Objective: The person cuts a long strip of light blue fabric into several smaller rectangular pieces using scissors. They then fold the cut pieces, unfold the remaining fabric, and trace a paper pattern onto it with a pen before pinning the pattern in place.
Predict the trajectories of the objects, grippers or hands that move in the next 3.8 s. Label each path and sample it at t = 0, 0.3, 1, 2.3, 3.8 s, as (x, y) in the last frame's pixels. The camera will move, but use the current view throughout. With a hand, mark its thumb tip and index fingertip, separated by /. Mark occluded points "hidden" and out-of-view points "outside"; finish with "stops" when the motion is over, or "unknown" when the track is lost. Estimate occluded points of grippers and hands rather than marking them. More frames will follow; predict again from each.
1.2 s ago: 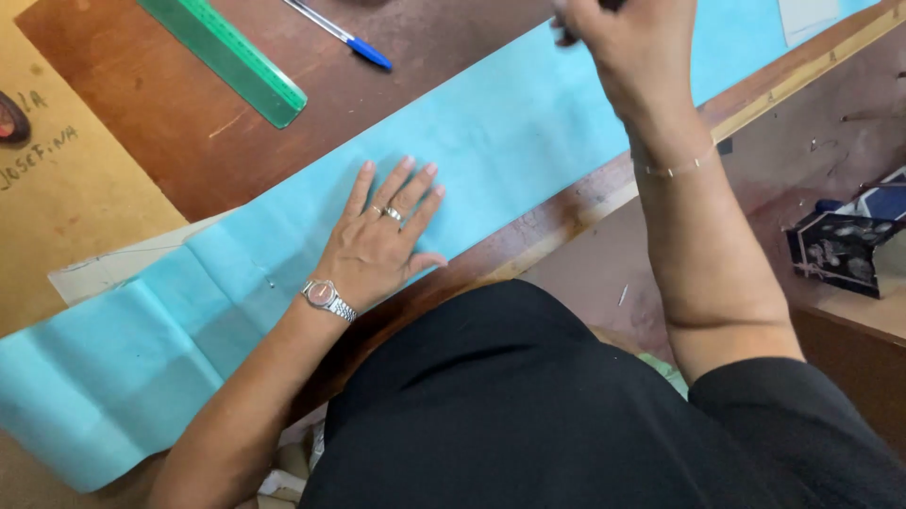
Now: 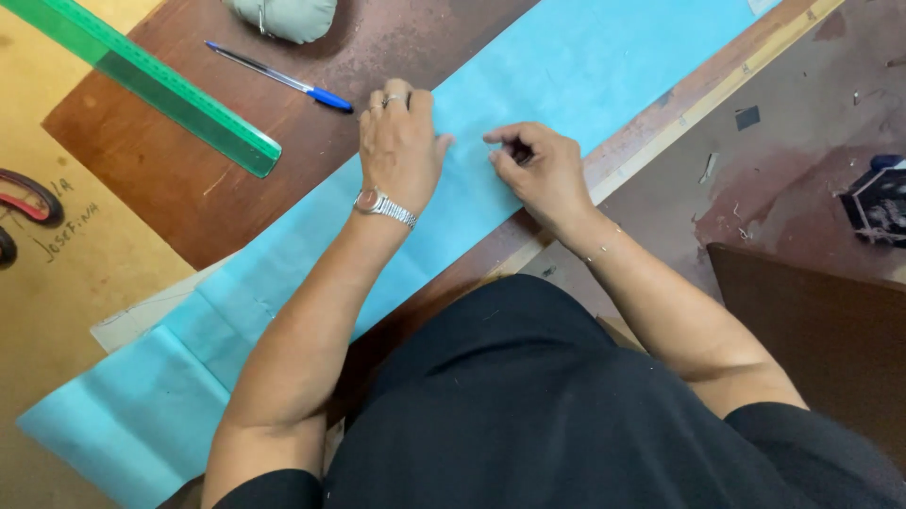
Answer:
long light blue fabric strip: (432, 212) (430, 209) (434, 197) (414, 197) (414, 197)
beige rectangular paper pattern: (762, 6) (762, 6) (762, 6) (762, 6) outside
dark-headed sewing pin: (490, 148) (478, 158) (482, 161) (466, 168) (466, 168)
left hand: (443, 146)/(423, 116) (439, 141)/(433, 125) (457, 140)/(446, 122) (262, 334)/(202, 279) (533, 168)/(490, 106)
right hand: (498, 159)/(491, 146) (500, 164)/(480, 161) (495, 160)/(491, 157) (662, 20)/outside outside

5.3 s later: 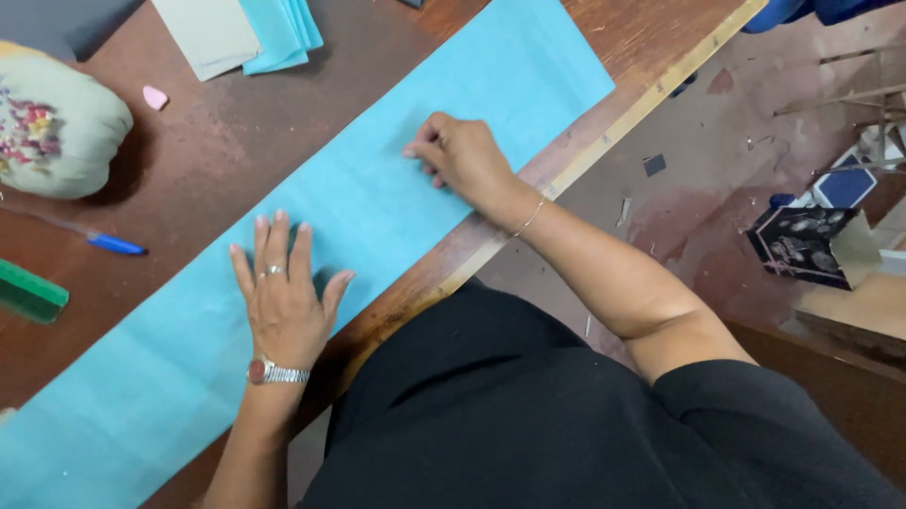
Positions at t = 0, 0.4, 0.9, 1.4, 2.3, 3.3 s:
left hand: (354, 271)/(304, 228) (341, 173)/(328, 150) (313, 120)/(283, 121) (165, 191)/(157, 193) unknown
right hand: (411, 151)/(420, 151) (476, 114)/(486, 126) (316, 101)/(329, 123) (310, 137)/(326, 142) (568, 121)/(571, 112) (544, 83)/(540, 80)

